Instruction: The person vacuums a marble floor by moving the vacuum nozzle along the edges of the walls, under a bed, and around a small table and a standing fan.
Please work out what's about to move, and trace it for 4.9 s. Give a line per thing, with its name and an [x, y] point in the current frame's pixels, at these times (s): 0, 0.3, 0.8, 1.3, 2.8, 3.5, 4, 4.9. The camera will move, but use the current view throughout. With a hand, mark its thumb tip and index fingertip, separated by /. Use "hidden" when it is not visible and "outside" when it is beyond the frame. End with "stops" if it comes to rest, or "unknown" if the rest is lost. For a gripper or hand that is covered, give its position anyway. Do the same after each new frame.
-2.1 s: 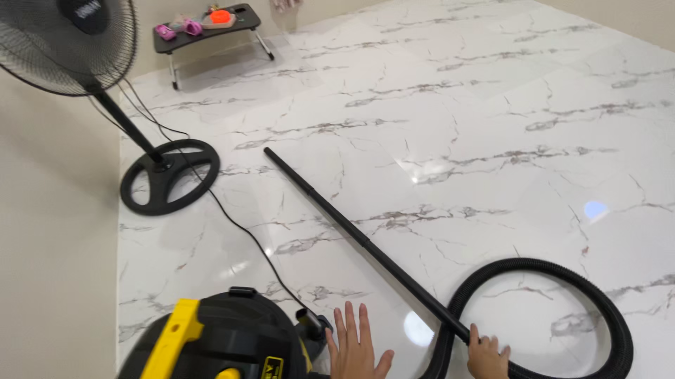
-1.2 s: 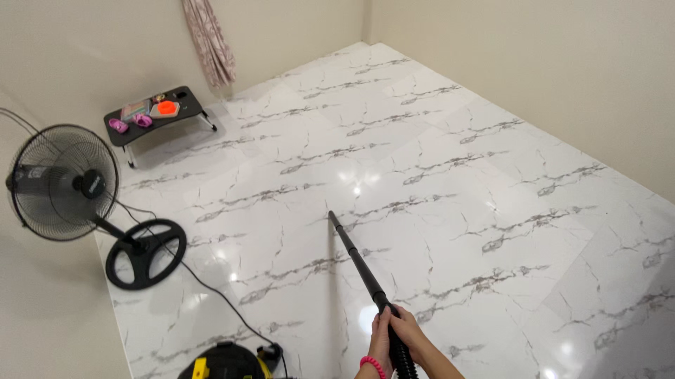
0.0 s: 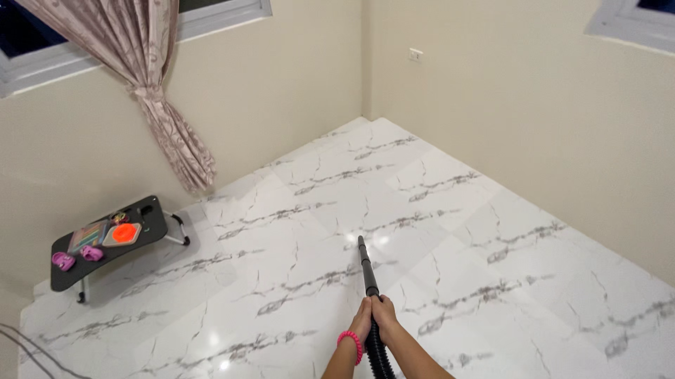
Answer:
black vacuum wand with hose: [367, 265] [361, 217] [364, 180] [354, 156] [380, 102] [381, 100] [382, 104] [393, 112]
left hand: [365, 297]/[370, 298] [357, 248]/[358, 252] [365, 201]/[365, 206] [353, 180]/[355, 186] [390, 121]/[381, 121] [387, 114]/[381, 114] [389, 122]/[380, 125] [394, 128]/[392, 131]
right hand: [372, 294]/[371, 296] [361, 245]/[360, 250] [365, 205]/[365, 207] [355, 188]/[361, 188] [386, 127]/[386, 130] [383, 124]/[385, 126] [381, 127]/[387, 127] [392, 135]/[395, 137]

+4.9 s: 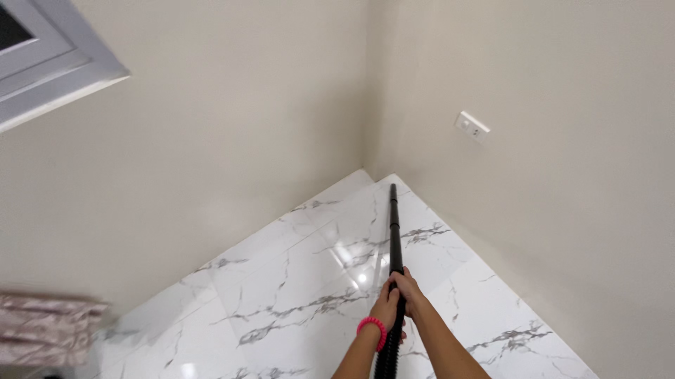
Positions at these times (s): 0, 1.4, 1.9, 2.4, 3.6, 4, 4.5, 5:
black vacuum wand with hose: [394, 227] [259, 331] [323, 282] [318, 288] outside [293, 339] [364, 330] [298, 370]
left hand: [394, 290]/[391, 280] outside [367, 342]/[348, 335] [356, 348]/[342, 342] outside outside outside outside
right hand: [390, 276]/[395, 266] outside/[296, 365] [355, 342]/[361, 317] [345, 349]/[350, 327] outside outside outside outside

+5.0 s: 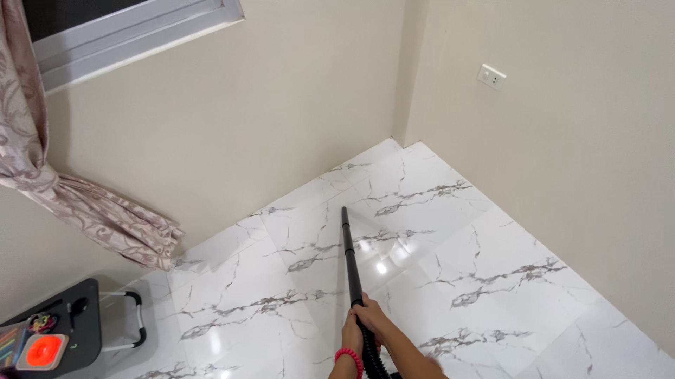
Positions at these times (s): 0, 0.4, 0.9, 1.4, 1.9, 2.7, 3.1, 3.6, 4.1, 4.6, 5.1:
black vacuum wand with hose: [350, 253] [352, 264] [445, 286] [495, 307] [401, 288] [443, 223] [430, 192] [461, 201] [498, 245] [515, 268] [538, 273]
left hand: [349, 310]/[363, 310] [361, 319]/[374, 319] [447, 350]/[448, 341] [474, 365]/[489, 371] [401, 352]/[416, 354] [439, 279]/[446, 275] [429, 243]/[429, 238] [454, 257]/[454, 252] [476, 304]/[480, 298] [491, 325]/[495, 324] [506, 325]/[512, 326]
right hand: [353, 309]/[354, 300] [366, 319]/[363, 310] [454, 349]/[460, 335] [484, 368]/[487, 354] [407, 353]/[413, 333] [445, 278]/[440, 274] [433, 239]/[430, 239] [457, 254]/[458, 248] [483, 301]/[482, 292] [501, 323]/[505, 319] [519, 325]/[512, 319]

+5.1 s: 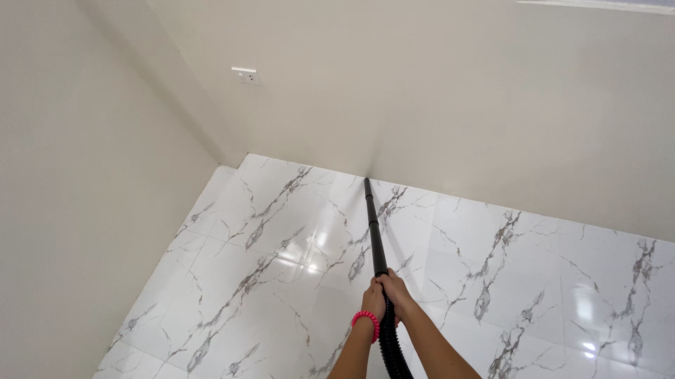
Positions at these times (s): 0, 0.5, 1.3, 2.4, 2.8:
black vacuum wand with hose: [374, 224] [399, 251] [397, 249] [325, 255] [301, 276]
left hand: [375, 281]/[383, 277] [409, 326]/[404, 313] [407, 330]/[408, 318] [366, 302]/[382, 315] [355, 308]/[367, 313]
right hand: [379, 277]/[377, 273] [410, 322]/[408, 310] [410, 324]/[417, 309] [368, 309]/[371, 294] [356, 324]/[351, 317]

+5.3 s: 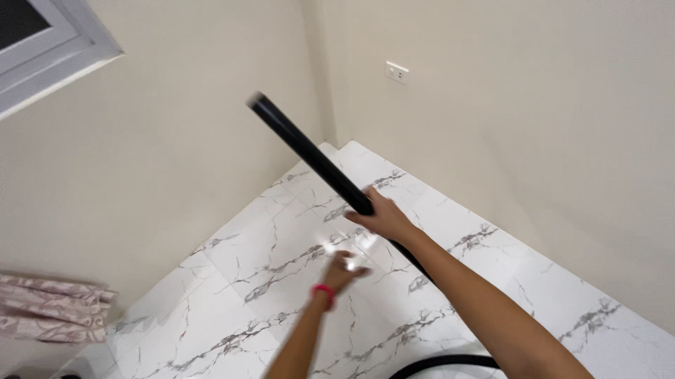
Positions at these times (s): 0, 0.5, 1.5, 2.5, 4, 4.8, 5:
black vacuum wand with hose: [343, 185] [302, 108] [369, 216] [375, 170] [341, 141] [320, 163] [308, 180]
left hand: [365, 268]/[348, 246] [359, 148]/[352, 161] [407, 265]/[412, 273] [278, 248]/[290, 252] [357, 171]/[360, 174] [334, 196]/[338, 200] [320, 216]/[325, 220]
right hand: [345, 217]/[361, 208] [403, 240]/[401, 219] [418, 291]/[423, 282] [391, 206]/[389, 212] [353, 174]/[354, 171] [332, 202]/[336, 195] [318, 221]/[326, 213]

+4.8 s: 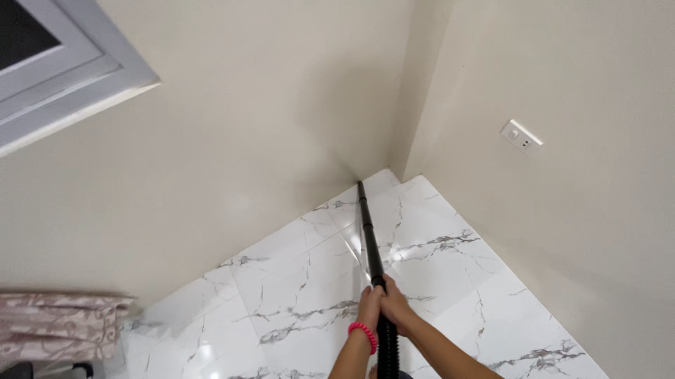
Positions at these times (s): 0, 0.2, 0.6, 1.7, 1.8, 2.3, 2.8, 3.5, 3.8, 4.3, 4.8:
black vacuum wand with hose: [368, 227] [348, 247] [299, 302] [368, 350] [388, 350] outside outside outside outside outside outside
left hand: [381, 290]/[384, 288] [355, 314]/[361, 315] [335, 356]/[345, 357] outside outside outside outside outside outside outside outside
right hand: [375, 293]/[382, 275] [352, 318]/[364, 298] [329, 357]/[334, 334] outside outside outside outside outside outside outside outside

